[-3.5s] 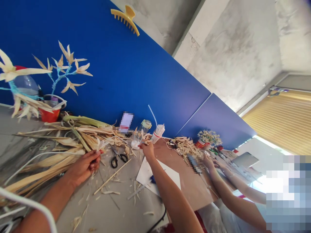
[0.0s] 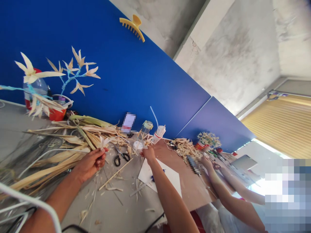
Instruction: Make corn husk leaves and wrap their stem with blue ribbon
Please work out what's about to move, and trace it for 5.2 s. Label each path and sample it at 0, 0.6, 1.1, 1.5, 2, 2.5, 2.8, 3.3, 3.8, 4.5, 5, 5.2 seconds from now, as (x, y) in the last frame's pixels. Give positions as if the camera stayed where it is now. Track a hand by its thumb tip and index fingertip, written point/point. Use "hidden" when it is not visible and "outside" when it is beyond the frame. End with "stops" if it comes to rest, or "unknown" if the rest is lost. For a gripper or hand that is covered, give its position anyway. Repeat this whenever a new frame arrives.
right hand: (142, 149)/(142, 147) (114, 166)/(111, 164) (104, 164)/(103, 159) (108, 161)/(107, 155) (111, 159)/(110, 154) (116, 158)/(115, 153) (122, 156)/(122, 151) (123, 154)/(124, 150) (126, 154)/(127, 149) (123, 154)/(124, 149) stops

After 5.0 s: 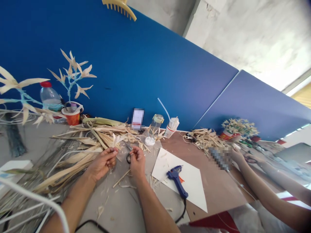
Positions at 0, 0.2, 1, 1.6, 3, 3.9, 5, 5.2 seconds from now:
right hand: (133, 153)/(132, 148) (133, 153)/(132, 147) (132, 154)/(131, 148) (131, 155)/(130, 149) (130, 155)/(128, 150) stops

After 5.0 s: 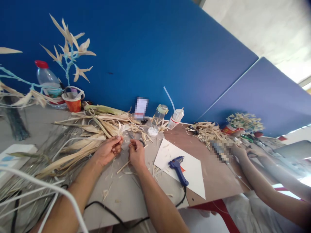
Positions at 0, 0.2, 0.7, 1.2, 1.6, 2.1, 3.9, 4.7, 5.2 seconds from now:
corn husk leaf sprig on wire stem: (121, 131) (120, 130) (121, 131) (120, 132) (119, 133) (121, 133) (122, 131) (119, 131) (104, 126)
light blue ribbon: hidden hidden hidden hidden hidden hidden hidden (101, 184) (92, 176)
left hand: (121, 138)/(122, 139) (121, 138)/(122, 139) (122, 139)/(123, 140) (121, 140)/(122, 140) (121, 140)/(121, 140) (123, 140)/(123, 141) (123, 140)/(124, 140) (119, 136)/(128, 138) (111, 137)/(113, 133)

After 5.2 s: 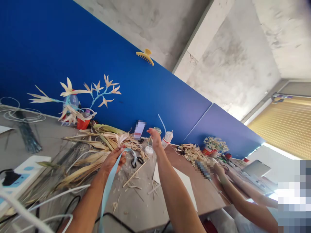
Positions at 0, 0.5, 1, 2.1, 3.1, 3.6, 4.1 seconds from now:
corn husk leaf sprig on wire stem: (121, 140) (130, 144) (129, 146) (130, 146) (126, 145) (130, 147) (130, 148)
light blue ribbon: (108, 184) (114, 184) (115, 180) (118, 180) (121, 193) (127, 190) (134, 189)
left hand: (126, 149)/(126, 147) (132, 153)/(130, 150) (132, 153)/(130, 152) (132, 154)/(130, 154) (125, 149)/(127, 151) (129, 151)/(131, 155) (129, 152)/(127, 158)
right hand: (154, 129)/(151, 132) (137, 146)/(131, 153) (144, 147)/(143, 145) (139, 148)/(139, 148) (141, 152)/(142, 152) (133, 154)/(131, 156) (134, 151)/(134, 155)

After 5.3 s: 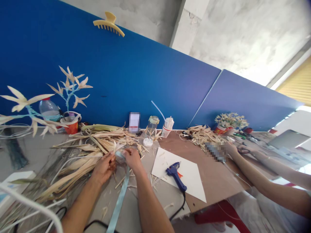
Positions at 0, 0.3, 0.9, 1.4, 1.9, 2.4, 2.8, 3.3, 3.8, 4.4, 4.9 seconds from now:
blue hot glue gun: (174, 172) (174, 172) (173, 170) (173, 146) (137, 156) (132, 160) (131, 159) (132, 159) (131, 161) stops
right hand: (124, 152)/(124, 152) (135, 147)/(132, 146) (175, 179)/(178, 175) (176, 151)/(167, 149) (135, 173)/(133, 162) (130, 168)/(129, 165) (129, 167)/(128, 165) (130, 167)/(128, 165) (129, 169)/(129, 168) (128, 170)/(128, 171) (128, 170)/(130, 171)

